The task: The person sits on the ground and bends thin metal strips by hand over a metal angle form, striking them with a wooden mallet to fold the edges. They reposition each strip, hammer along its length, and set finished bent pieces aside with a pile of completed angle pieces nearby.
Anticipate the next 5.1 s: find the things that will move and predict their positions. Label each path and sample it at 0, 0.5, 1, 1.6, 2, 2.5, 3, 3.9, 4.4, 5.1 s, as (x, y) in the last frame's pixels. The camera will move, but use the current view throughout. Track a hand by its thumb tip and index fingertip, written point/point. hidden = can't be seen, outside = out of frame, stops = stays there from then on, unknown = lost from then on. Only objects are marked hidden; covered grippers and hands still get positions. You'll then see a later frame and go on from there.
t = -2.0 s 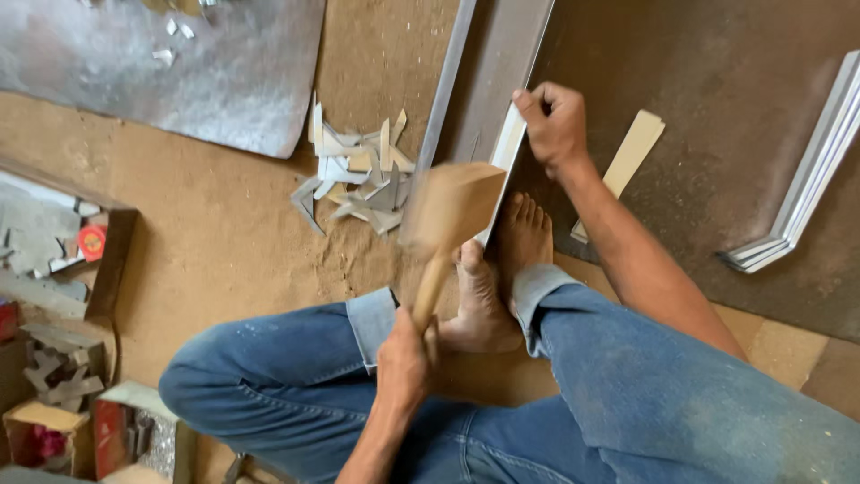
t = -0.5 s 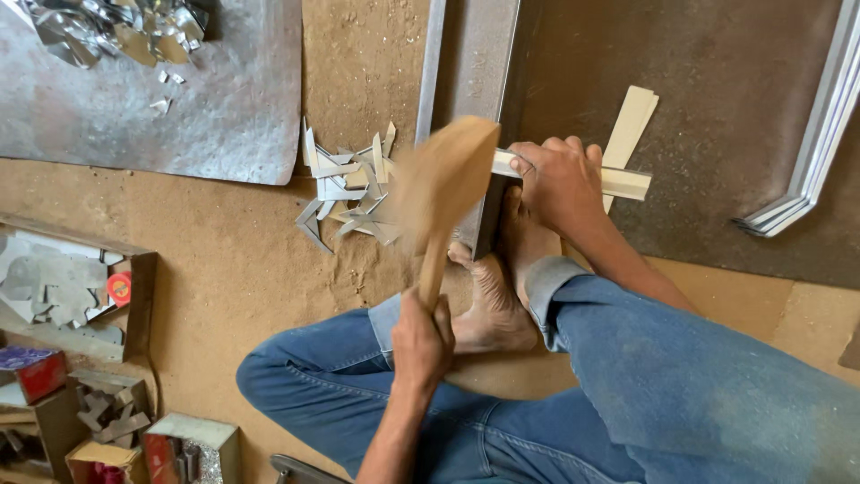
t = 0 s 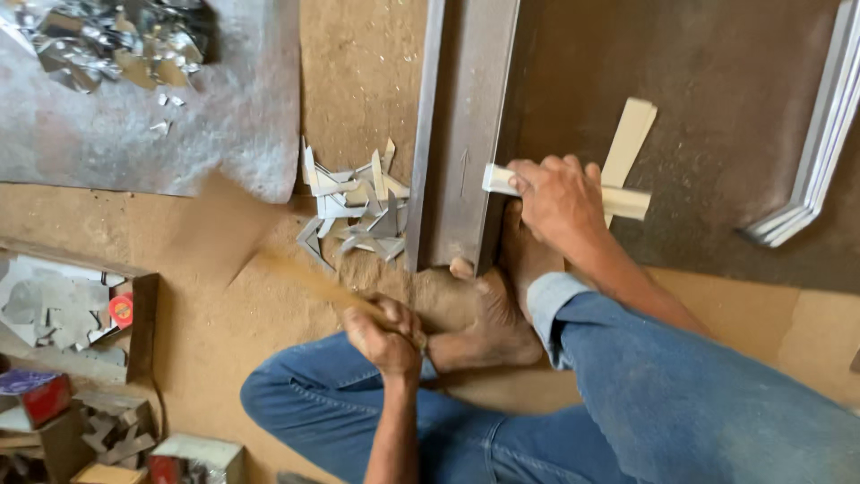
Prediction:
wooden mallet: (249, 242) (432, 183) (433, 210) (442, 214) (432, 194) (441, 208) (428, 206) (405, 194) (421, 188) (401, 132)
thin metal strip: (567, 192) (574, 190) (555, 251) (628, 150) (609, 135) (618, 141) (522, 200) (527, 131) (519, 132) (513, 129)
left hand: (360, 310)/(381, 302) (416, 277)/(413, 279) (480, 237)/(485, 219) (457, 242)/(432, 219) (448, 298)/(436, 286) (456, 291)/(440, 273) (455, 239)/(462, 229) (436, 315)/(419, 296) (452, 270)/(424, 249) (425, 253)/(410, 241)
right hand: (518, 181)/(514, 170) (519, 179)/(518, 166) (533, 236)/(513, 226) (560, 127)/(543, 121) (547, 114)/(536, 106) (539, 139)/(522, 137) (551, 228)/(560, 196) (530, 129)/(526, 123) (528, 129)/(520, 127) (522, 130)/(517, 117)

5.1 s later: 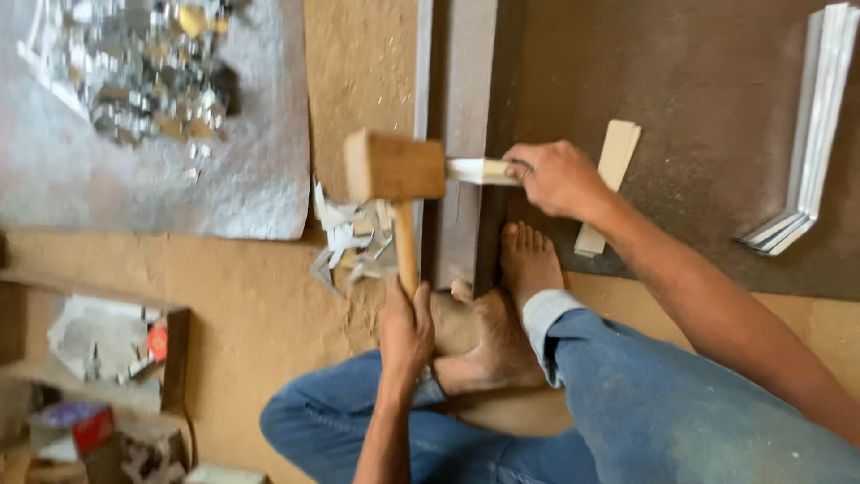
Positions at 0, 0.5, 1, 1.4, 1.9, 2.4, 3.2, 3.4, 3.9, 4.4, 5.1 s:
wooden mallet: (398, 179) (406, 227) (393, 197) (430, 243) (431, 240) (434, 236) (427, 227) stops
thin metal strip: (492, 172) (512, 164) (499, 165) (750, 141) (733, 144) stops
thin metal strips held together: hidden hidden hidden hidden hidden (624, 174) (575, 190) (572, 189) (540, 184) (537, 186) (559, 175)
left hand: (425, 288)/(411, 277) (433, 316)/(426, 318) (426, 293)/(422, 292) (462, 331)/(456, 330) (467, 323)/(445, 319) (458, 314)/(428, 294) (558, 231)/(559, 223) (554, 228)/(556, 218) (547, 225)/(540, 206) (544, 229)/(536, 209) (555, 221)/(547, 197)
right hand: (508, 170)/(504, 158) (528, 199)/(542, 156) (520, 185)/(525, 157) (753, 154)/(758, 155) (616, 187)/(643, 185) (619, 176)/(642, 179) (573, 196)/(575, 180) (584, 181)/(573, 180) (606, 185)/(643, 155) (607, 198)/(641, 169) (572, 190)/(576, 192)

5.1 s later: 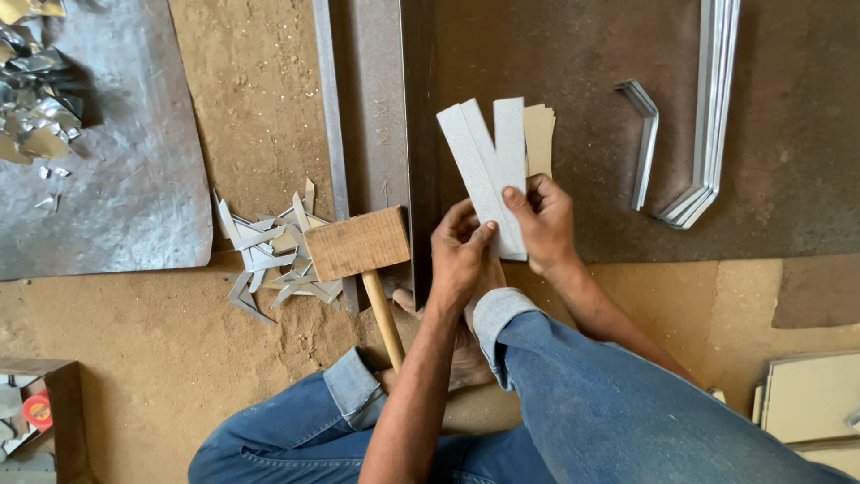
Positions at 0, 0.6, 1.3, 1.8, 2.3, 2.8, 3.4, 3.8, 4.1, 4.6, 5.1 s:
wooden mallet: (360, 253) (360, 253) (360, 253) (360, 254) (271, 252) (242, 282) (289, 251) (356, 216) (166, 296) (185, 264) outside
thin metal strips held together: (492, 177) (400, 308) (438, 158) (430, 119) (425, 114) (425, 168) (422, 205) (427, 213) stops
left hand: (493, 224)/(482, 199) (432, 265)/(417, 244) (446, 252)/(447, 257) (399, 344)/(392, 338) (363, 335)/(361, 330) (360, 346)/(362, 347) (375, 344)/(375, 346) (374, 314)/(375, 316) (354, 353)/(349, 341) (342, 318)/(353, 302) (316, 382)/(314, 360)
right hand: (506, 192)/(510, 193) (389, 315)/(385, 305) (442, 186)/(449, 190) (431, 141)/(434, 141) (422, 137)/(423, 134) (426, 187)/(429, 180) (423, 225)/(430, 224) (431, 134)/(435, 169) (439, 139)/(447, 175) stops

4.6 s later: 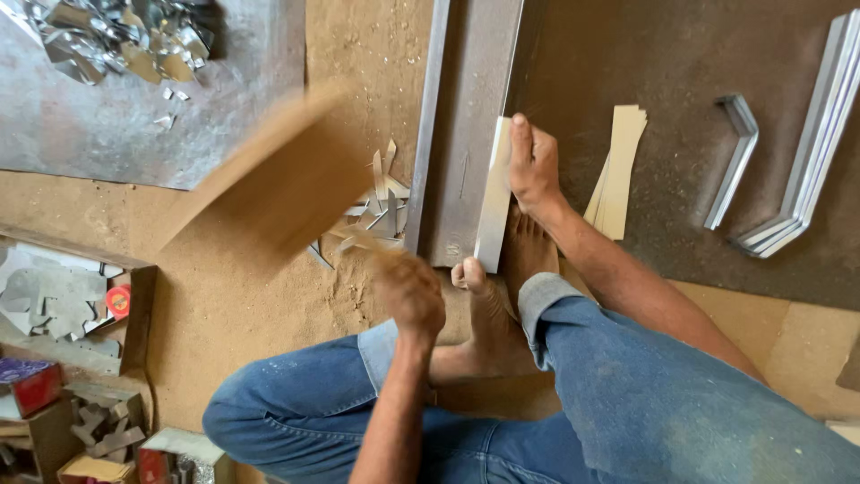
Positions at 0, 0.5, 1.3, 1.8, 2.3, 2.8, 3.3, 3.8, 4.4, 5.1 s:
wooden mallet: (282, 186) (90, 325) (67, 425) (279, 227) (231, 157) (426, 221) (426, 221) (416, 222) (352, 232) (332, 197)
thin metal strips held together: (494, 195) (492, 193) (502, 152) (508, 135) (502, 139) (517, 145) (534, 152) (512, 102) (508, 107) (495, 186)
left hand: (399, 266)/(409, 257) (369, 315)/(369, 297) (294, 396)/(307, 364) (392, 292)/(387, 284) (368, 232)/(386, 228) (433, 301)/(411, 269) (520, 237)/(521, 228) (436, 306)/(431, 306) (398, 309)/(401, 316) (397, 307)/(393, 301)
right hand: (520, 120)/(517, 157) (517, 117)/(518, 155) (514, 126)/(514, 165) (519, 102)/(523, 142) (514, 110)/(519, 147) (481, 260)/(490, 254) (529, 167)/(524, 171) (518, 105)/(517, 137) (510, 109)/(511, 143) (527, 109)/(522, 146)

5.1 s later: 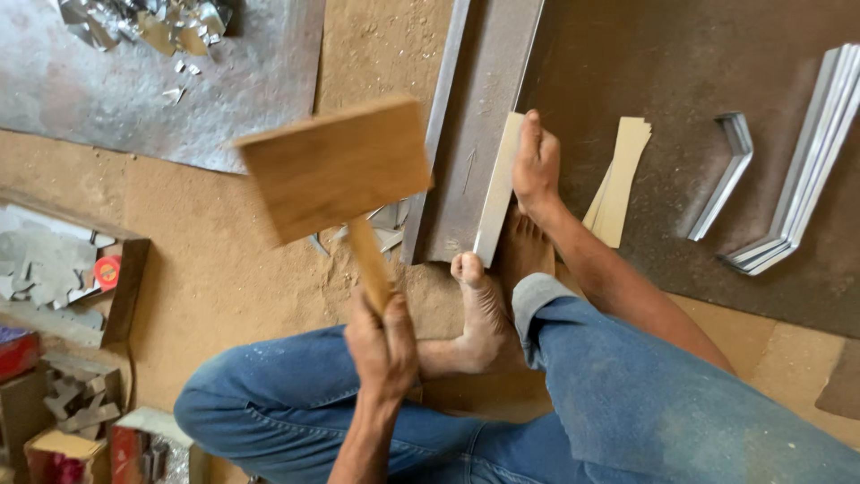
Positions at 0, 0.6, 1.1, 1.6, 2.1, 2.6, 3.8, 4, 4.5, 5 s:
wooden mallet: (341, 181) (235, 161) (444, 186) (199, 266) (319, 119) (397, 209) (381, 213) (238, 476) (347, 239) (254, 456)
thin metal strips held together: (499, 188) (501, 191) (506, 188) (501, 189) (502, 189) (517, 141) (510, 123) (507, 120) (492, 173) (490, 182)
left hand: (396, 295)/(392, 289) (371, 247)/(391, 237) (418, 293)/(418, 298) (367, 293)/(398, 295) (379, 241)/(389, 244) (414, 305)/(412, 304) (406, 322)/(395, 309) (351, 390)/(342, 365) (402, 340)/(392, 331) (396, 351)/(369, 334)
right hand: (536, 116)/(528, 152) (536, 116)/(528, 155) (533, 116)/(528, 153) (535, 117)/(530, 155) (521, 138)/(518, 174) (526, 101)/(523, 126) (503, 124)/(511, 110) (500, 125)/(508, 112) (486, 177)/(493, 164) (476, 206)/(479, 224)

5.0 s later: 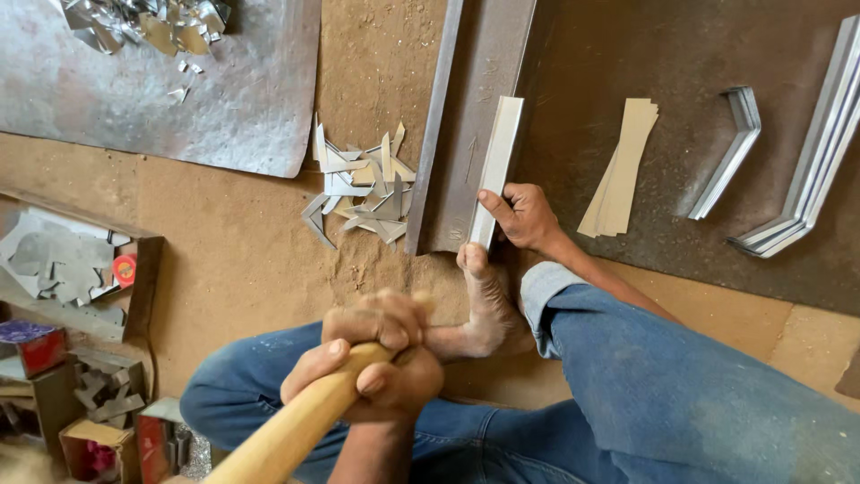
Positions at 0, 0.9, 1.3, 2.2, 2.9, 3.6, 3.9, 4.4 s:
wooden mallet: (275, 444) (331, 451) (348, 245) (295, 336) (329, 236) (439, 206) (434, 192) (434, 192)
thin metal strips held together: (496, 171) (497, 172) (504, 170) (569, 170) (572, 171) (522, 208) (554, 251) (591, 202)
left hand: (407, 341)/(380, 325) (348, 429)/(346, 404) (403, 341)/(393, 338) (444, 282)/(436, 281) (424, 286)/(413, 282) (440, 289)/(412, 266) (466, 233)/(469, 214) (488, 203)/(489, 196)
right hand: (483, 195)/(486, 213) (511, 109)/(521, 133) (504, 166)/(508, 157) (538, 159)/(544, 154) (538, 160)/(542, 156) (536, 211)/(524, 196) (554, 244)/(530, 236) (514, 191)/(503, 188)

